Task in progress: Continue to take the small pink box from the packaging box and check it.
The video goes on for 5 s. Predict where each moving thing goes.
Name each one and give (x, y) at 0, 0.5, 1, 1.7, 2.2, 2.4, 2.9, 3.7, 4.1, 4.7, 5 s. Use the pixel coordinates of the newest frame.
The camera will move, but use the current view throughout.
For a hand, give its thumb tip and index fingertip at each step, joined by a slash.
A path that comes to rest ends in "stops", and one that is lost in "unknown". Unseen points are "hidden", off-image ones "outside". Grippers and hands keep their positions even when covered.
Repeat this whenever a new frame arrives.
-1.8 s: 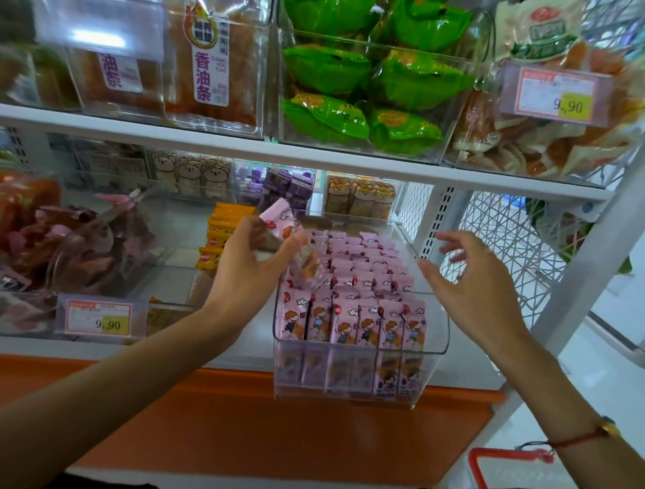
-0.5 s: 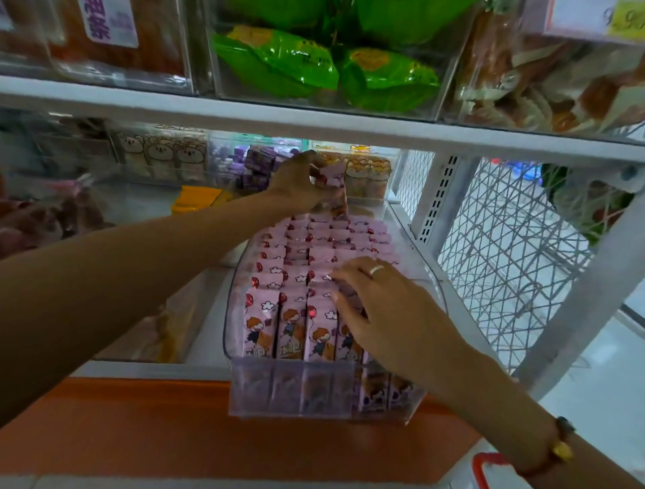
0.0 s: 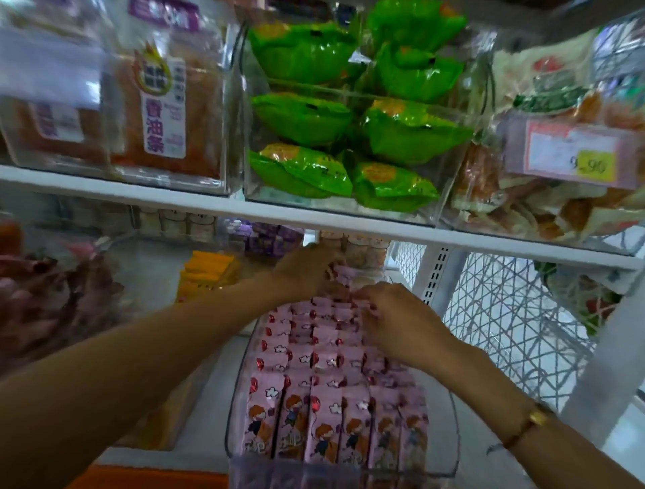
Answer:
small pink snack pack: hidden hidden hidden (300, 351) (331, 372) (339, 367) (339, 344) (326, 351) (338, 367) (331, 369) (320, 334)
left hand: (345, 281)/(338, 262) (337, 284)/(331, 281) (342, 281)/(339, 282) (294, 327)/(300, 324) (354, 426)/(335, 350) (343, 394)/(335, 347) (334, 386)/(334, 323) (330, 387)/(322, 340) (342, 409)/(327, 305) (342, 385)/(323, 302) (307, 360)/(305, 308)
right hand: (364, 312)/(351, 307) (345, 412)/(333, 386) (366, 433)/(358, 413) (290, 381)/(284, 349) (327, 356)/(317, 347) (347, 353)/(340, 355) (358, 351)/(339, 317) (330, 373)/(352, 303) (385, 351)/(382, 374) (336, 379)/(349, 324) (325, 379)/(338, 323)

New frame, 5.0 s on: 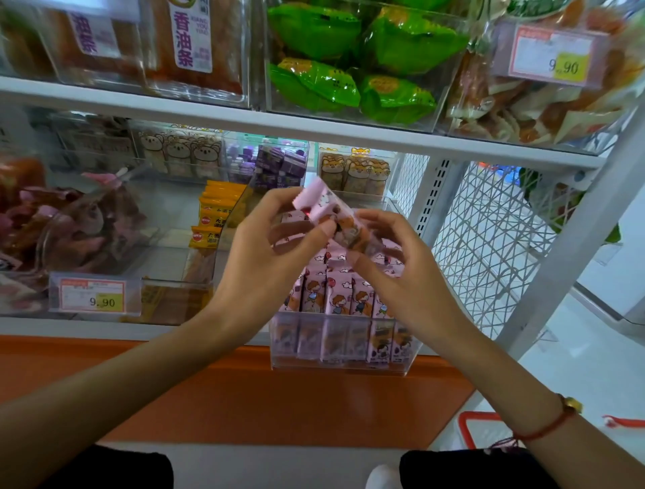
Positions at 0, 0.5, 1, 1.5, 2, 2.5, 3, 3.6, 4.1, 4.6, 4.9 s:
small pink snack pack: (338, 217) (335, 178) (350, 200) hidden hidden hidden hidden hidden hidden hidden hidden
small pink snack pack: hidden hidden hidden hidden (342, 195) (332, 236) (332, 233) (352, 250) (331, 242) (344, 229) (342, 234)
left hand: (331, 229)/(326, 196) (333, 184)/(324, 165) (349, 197)/(349, 175) (357, 223)/(352, 218) (336, 164)/(337, 167) (327, 210)/(330, 198) (341, 256)/(334, 213) (350, 258)/(350, 232) (333, 258)/(339, 212) (339, 238)/(326, 213) (352, 253)/(336, 217)
right hand: (342, 252)/(350, 213) (344, 287)/(345, 254) (342, 289)/(343, 247) (358, 320)/(356, 319) (360, 318)/(356, 317) (331, 248)/(328, 228) (345, 232)/(336, 238) (360, 225)/(350, 233) (349, 245)/(355, 215) (367, 236)/(352, 236) (370, 238)/(362, 225)

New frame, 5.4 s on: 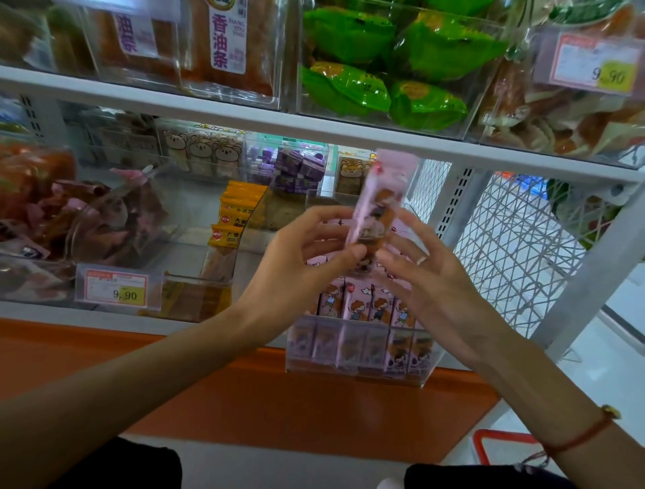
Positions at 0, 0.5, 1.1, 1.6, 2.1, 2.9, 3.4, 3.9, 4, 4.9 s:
small pink snack pack: (377, 209) (346, 214) (364, 212) hidden hidden hidden hidden hidden hidden hidden
small pink snack pack: hidden hidden hidden hidden hidden (361, 238) (375, 240) (379, 252) (381, 267) (361, 222)
left hand: (363, 253)/(365, 213) (341, 218)/(331, 188) (367, 220)/(372, 188) (376, 221)/(378, 221) (378, 208)/(375, 211) (356, 230)/(343, 199) (368, 256)/(375, 219) (379, 250)/(385, 247) (379, 254)/(382, 275) (365, 250)/(359, 216)
right hand: (385, 259)/(386, 208) (363, 287)/(373, 243) (366, 294)/(361, 257) (375, 310)/(367, 286) (366, 292)/(365, 274) (359, 243)/(343, 239) (386, 237)/(372, 229) (384, 234)/(376, 228) (381, 239)/(367, 244) (366, 269)/(387, 203)

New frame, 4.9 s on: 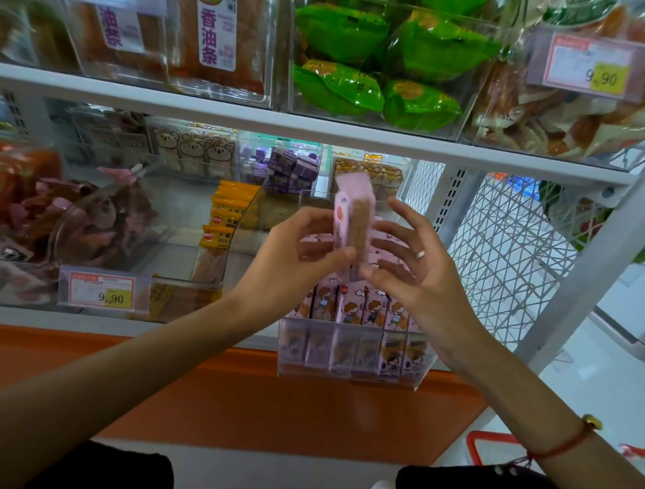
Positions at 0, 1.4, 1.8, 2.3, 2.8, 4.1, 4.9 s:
small pink snack pack: hidden hidden hidden hidden hidden (373, 244) (364, 257)
left hand: (358, 252)/(352, 218) (336, 220)/(339, 183) (356, 213)/(377, 190) (367, 235)/(350, 250) (374, 237)/(369, 237) (379, 268)/(367, 233) (364, 249)/(373, 266)
right hand: (359, 272)/(380, 204) (351, 298)/(347, 260) (352, 297)/(348, 263) (355, 293)/(347, 265) (357, 278)/(361, 259) (371, 247)/(359, 248) (377, 239)/(365, 237)

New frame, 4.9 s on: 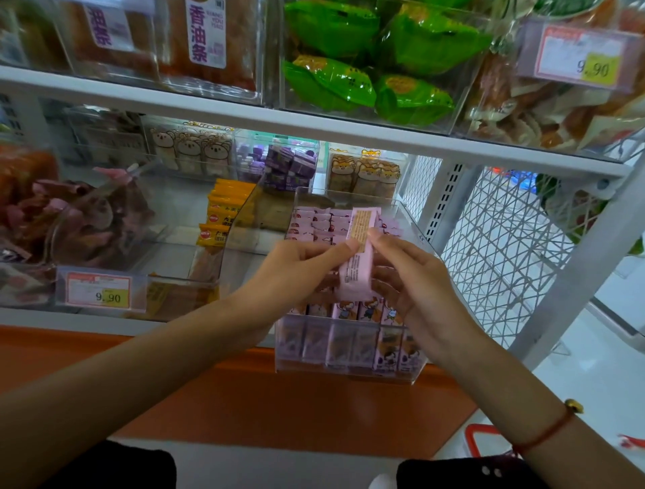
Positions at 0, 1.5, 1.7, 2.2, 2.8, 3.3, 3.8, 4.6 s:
small pink snack pack: (358, 253) (365, 233) (371, 233) (355, 214) (361, 245) hidden hidden hidden
small pink snack pack: hidden hidden hidden hidden hidden hidden (354, 204) (370, 221)
left hand: (357, 244)/(367, 261) (351, 239)/(344, 210) (357, 236)/(354, 217) (361, 209)/(361, 184) (369, 248)/(366, 237) (370, 253)/(366, 242) (348, 169)/(346, 173) (356, 256)/(352, 218)
right hand: (371, 235)/(359, 233) (396, 239)/(398, 221) (410, 227)/(402, 227) (360, 291)/(355, 260) (371, 281)/(361, 252) (366, 283)/(359, 259) (366, 233)/(380, 194) (374, 225)/(369, 222)

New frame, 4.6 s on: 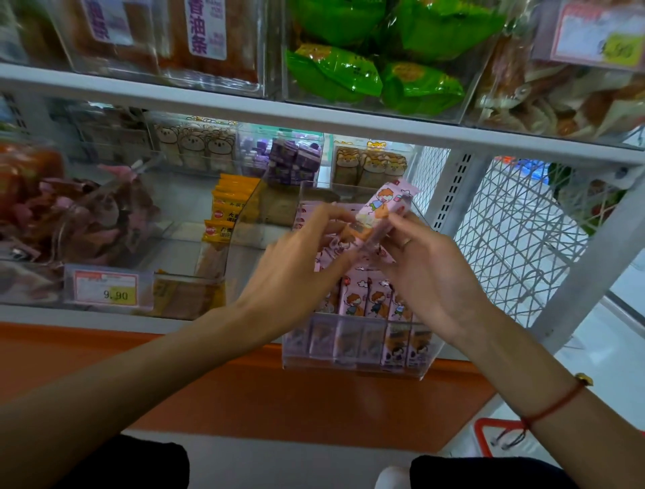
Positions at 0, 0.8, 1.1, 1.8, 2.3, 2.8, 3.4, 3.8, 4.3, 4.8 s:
small pink snack pack: (377, 216) (357, 255) (360, 226) (374, 221) (375, 218) (335, 179) (330, 199) (367, 193) (364, 232) (368, 250)
left hand: (362, 252)/(358, 213) (356, 247)/(367, 273) (357, 248)/(365, 213) (351, 214)/(346, 233) (356, 246)/(351, 197) (344, 218)/(332, 189) (340, 225)/(326, 197) (378, 210)/(366, 180) (367, 255)/(368, 223) (383, 258)/(385, 216)
right hand: (381, 219)/(376, 217) (364, 236)/(349, 241) (363, 243)/(369, 202) (405, 211)/(384, 215) (404, 223)/(389, 211) (389, 232)/(391, 202) (326, 284)/(355, 247) (353, 290)/(360, 253) (361, 291)/(361, 256) (362, 292)/(360, 254)

